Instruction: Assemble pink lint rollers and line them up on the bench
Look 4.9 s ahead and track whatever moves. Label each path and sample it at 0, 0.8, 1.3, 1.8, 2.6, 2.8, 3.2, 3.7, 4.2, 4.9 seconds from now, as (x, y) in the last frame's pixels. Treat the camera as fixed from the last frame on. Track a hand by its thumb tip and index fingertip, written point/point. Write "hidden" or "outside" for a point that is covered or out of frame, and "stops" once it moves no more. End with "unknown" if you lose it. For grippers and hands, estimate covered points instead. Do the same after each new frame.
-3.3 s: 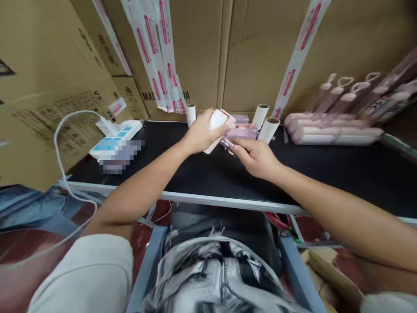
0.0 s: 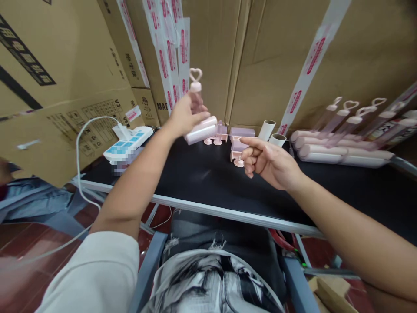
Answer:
pink lint roller: (199, 125) (166, 124) stops
translucent purple roller cover: (201, 133) (167, 129) stops
translucent pink handle tube: (220, 130) (220, 130) (220, 130) (225, 124) (270, 132) (267, 136) (297, 133) (288, 142) (279, 150) (271, 159)
pink heart-loop cap: hidden hidden hidden hidden hidden hidden (222, 129) (243, 137) (243, 148) (241, 154)
left hand: (209, 116)/(204, 107) (173, 105)/(163, 111) (204, 112)/(205, 109) (222, 115)/(222, 116) (210, 130)/(211, 129) (210, 136)/(208, 136) (223, 128)/(219, 132) (252, 138)/(239, 140) (254, 151)/(249, 152) (249, 154)/(233, 160)
right hand: (262, 147)/(240, 141) (247, 160)/(234, 150) (247, 154)/(237, 149) (253, 144)/(245, 142) (246, 147)/(252, 144) (246, 148)/(253, 144) (259, 139)/(269, 141) (257, 144)/(259, 136) (260, 148)/(253, 145) (257, 160)/(251, 152)

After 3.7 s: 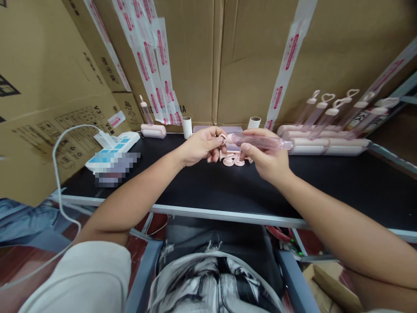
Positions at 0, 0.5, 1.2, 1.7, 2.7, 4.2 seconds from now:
translucent pink handle tube: (261, 143) (255, 151) (251, 160) (255, 162) (256, 141) (221, 177)
pink heart-loop cap: (227, 138) (228, 149) (225, 156) (228, 153) (230, 141) hidden
left hand: (234, 138)/(224, 141) (238, 151)/(235, 152) (232, 155)/(219, 162) (234, 150)/(226, 160) (203, 128)/(206, 128) (210, 158)/(205, 155)
right hand: (239, 145)/(243, 136) (243, 148)/(237, 145) (241, 160)/(235, 153) (243, 160)/(238, 154) (238, 146)/(237, 141) (224, 183)/(218, 173)

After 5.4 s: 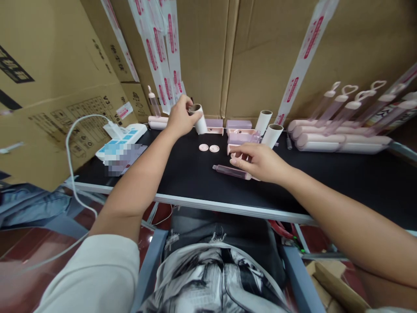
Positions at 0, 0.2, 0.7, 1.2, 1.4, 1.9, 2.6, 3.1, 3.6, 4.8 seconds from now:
round pink end cap: (214, 149) (214, 149) (214, 149) (214, 148) (217, 146) (224, 119) (230, 114) (238, 115) hidden hidden
round pink end cap: (204, 147) (204, 147) (204, 147) (204, 147) (204, 147) (204, 147) (204, 147) (204, 148) (204, 149) (235, 144)
white adhesive roll: (199, 119) (214, 136) (235, 126) (252, 122) (252, 124) (248, 125) (247, 127) (244, 135) (257, 135) (260, 129)
left hand: (198, 116)/(195, 108) (214, 130)/(211, 119) (226, 115)/(219, 109) (218, 150)/(220, 144) (219, 148)/(224, 143) (227, 108)/(220, 113) (237, 121)/(227, 115) (244, 132)/(236, 118) (213, 145)/(212, 140) (244, 152)/(242, 127)
right hand: (231, 160)/(228, 156) (232, 157)/(229, 154) (234, 150)/(239, 127) (247, 137)/(250, 123) (247, 138)/(249, 124) (244, 141)/(246, 125) (242, 143)/(243, 126) (238, 148)/(240, 133) (248, 146)/(268, 113) (252, 141)/(271, 114)

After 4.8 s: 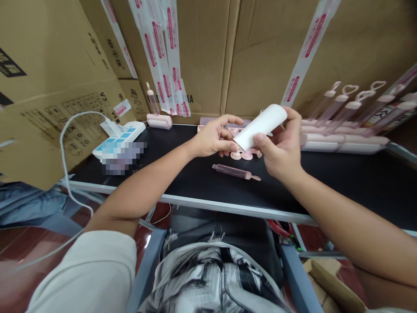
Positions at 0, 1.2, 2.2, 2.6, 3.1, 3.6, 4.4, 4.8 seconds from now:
round pink end cap: (235, 143) hidden hidden (247, 140) hidden hidden hidden hidden
white adhesive roll: (261, 128) (274, 118) (268, 124) (268, 122) (259, 125) (259, 130) (243, 150) (241, 153)
pink roller frame: (202, 128) (202, 128) (213, 136) (222, 113) (243, 111) (238, 131) (229, 155) (230, 161)
left hand: (244, 151)/(242, 126) (212, 116)/(212, 114) (206, 143)/(205, 140) (219, 112)/(218, 128) (245, 118)/(242, 126) (242, 114)/(247, 125) (246, 148)/(246, 131) (238, 137)/(240, 135)
right hand: (253, 141)/(272, 113) (252, 143)/(290, 98) (250, 145)/(282, 103) (256, 135)/(278, 104) (247, 140)/(277, 100) (238, 148)/(264, 102) (235, 167)/(236, 127) (235, 170)/(236, 132)

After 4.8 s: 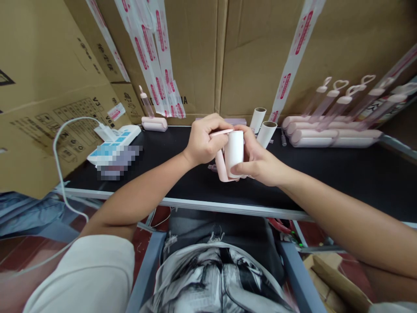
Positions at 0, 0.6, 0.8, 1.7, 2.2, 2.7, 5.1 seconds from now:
translucent pink handle tube: (212, 168) (212, 168) (212, 168) (212, 168) (223, 170) (233, 145) (241, 131)
white adhesive roll: (235, 153) (235, 153) (235, 154) (245, 137) (198, 117) (201, 122) (225, 111)
pink roller frame: (221, 162) (222, 161) (221, 161) (231, 139) (210, 119) (211, 126) (235, 119)
right hand: (229, 170)/(229, 132) (228, 172)/(228, 134) (229, 172)/(228, 132) (232, 157)/(225, 143) (220, 174)/(221, 167) (231, 153)/(228, 147) (239, 138)/(237, 133)

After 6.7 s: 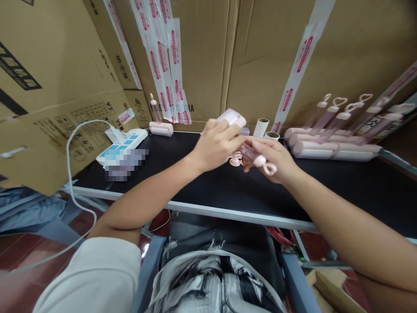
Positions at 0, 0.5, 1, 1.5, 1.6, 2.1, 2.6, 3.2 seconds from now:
translucent purple roller cover: (229, 117) (183, 131) stops
translucent pink handle tube: (248, 152) (185, 110) (177, 111) stops
pink heart-loop cap: (265, 165) (183, 93) (176, 99) stops
pink roller frame: (240, 123) (185, 124) stops
white adhesive roll: (272, 136) (272, 136) (272, 136) (267, 145) (268, 144) (268, 146) (266, 152) (266, 152)
pink heart-loop cap: hidden hidden hidden hidden hidden (238, 156) (239, 154) (232, 136)
translucent pink handle tube: hidden hidden hidden (250, 149) (250, 149) (250, 149) (252, 147) (260, 132)
left hand: (239, 143)/(242, 139) (184, 118)/(184, 106) (186, 116)/(181, 109) (202, 117)/(202, 113) (222, 131)/(223, 128) (242, 156)/(236, 160) (237, 150)/(235, 154) (236, 135)/(235, 136)
right hand: (250, 143)/(242, 149) (237, 157)/(231, 152) (243, 149)/(240, 147) (270, 134)/(275, 121) (265, 142)/(270, 127) (265, 136)/(265, 125) (253, 141)/(258, 142) (271, 124)/(277, 126)

